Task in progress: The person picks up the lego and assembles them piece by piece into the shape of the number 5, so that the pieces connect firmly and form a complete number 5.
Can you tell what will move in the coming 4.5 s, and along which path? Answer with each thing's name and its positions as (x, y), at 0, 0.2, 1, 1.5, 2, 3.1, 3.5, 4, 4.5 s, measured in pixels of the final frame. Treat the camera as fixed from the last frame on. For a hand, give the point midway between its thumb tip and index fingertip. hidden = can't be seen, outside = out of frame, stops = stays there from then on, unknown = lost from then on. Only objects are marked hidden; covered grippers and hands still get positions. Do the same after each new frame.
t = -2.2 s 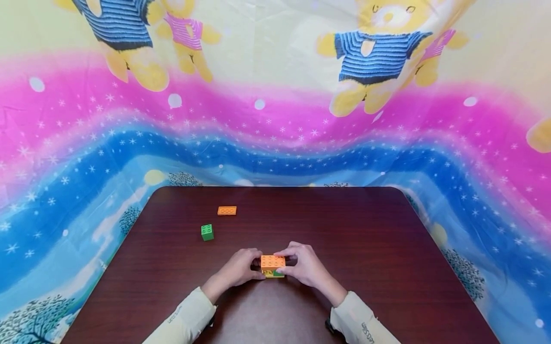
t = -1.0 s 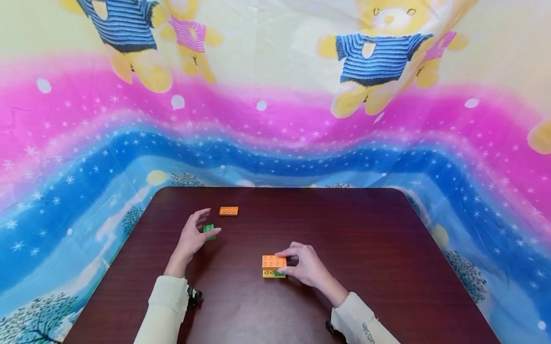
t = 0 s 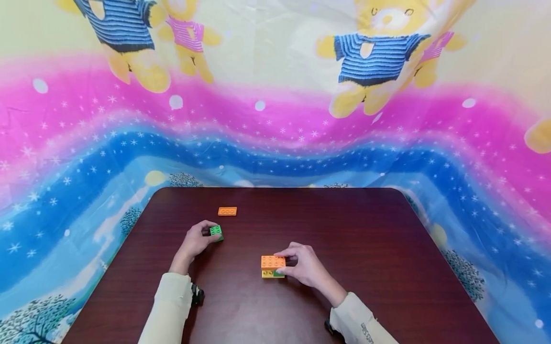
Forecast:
green square lego brick: (216, 232) (221, 231) (241, 234) (254, 246) (263, 255) stops
left hand: (221, 232) (225, 231) (248, 235) (261, 248) (271, 255) (274, 258) stops

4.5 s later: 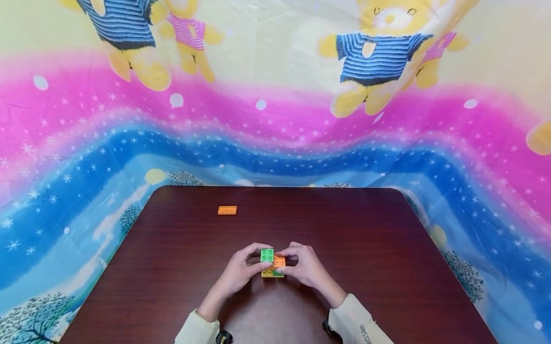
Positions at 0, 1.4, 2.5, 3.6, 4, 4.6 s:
left hand: (274, 258) (275, 258) (275, 259) (251, 237) (223, 206) (226, 209)

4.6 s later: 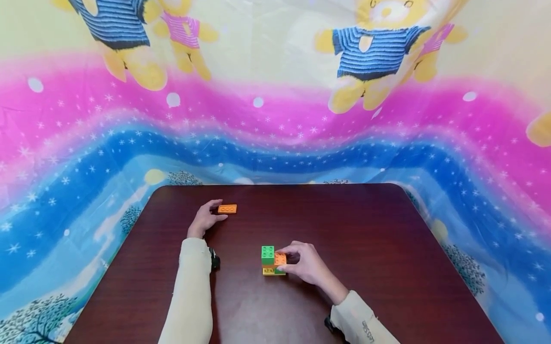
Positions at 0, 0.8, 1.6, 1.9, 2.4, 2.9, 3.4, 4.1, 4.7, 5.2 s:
flat orange lego plate: (227, 208) (232, 209) (231, 209) (231, 208) (234, 207) (239, 214) (238, 221) stops
left hand: (226, 208) (232, 211) (231, 210) (231, 210) (235, 208) (239, 214) (240, 221) (242, 225) (247, 225) (247, 224)

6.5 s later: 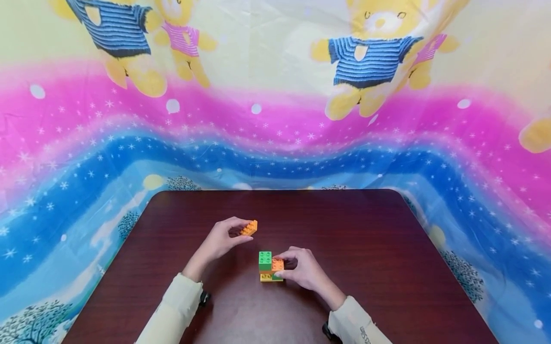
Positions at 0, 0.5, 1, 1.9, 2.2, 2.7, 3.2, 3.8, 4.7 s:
flat orange lego plate: (249, 228) (252, 232) (257, 237) (268, 248) (270, 250) (271, 253) stops
left hand: (255, 232) (257, 236) (262, 241) (274, 252) (275, 254) (278, 257) stops

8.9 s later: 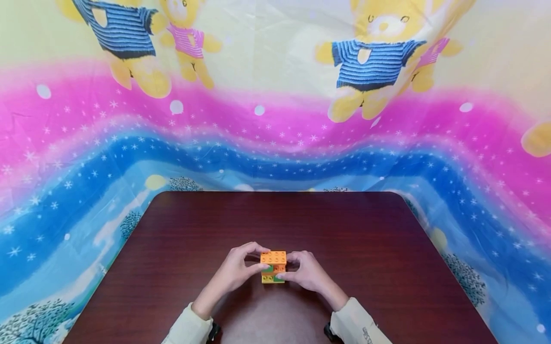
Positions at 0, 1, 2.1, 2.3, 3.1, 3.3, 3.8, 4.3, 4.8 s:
green square lego brick: (269, 269) (267, 258) (267, 245) (267, 243) stops
flat orange lego plate: (273, 258) (273, 247) (272, 235) stops
yellow, green and orange lego stack: (274, 275) (274, 272) (276, 266) (276, 264) (275, 264) stops
left hand: (273, 261) (273, 249) (272, 241) stops
right hand: (279, 272) (278, 263) (280, 255) stops

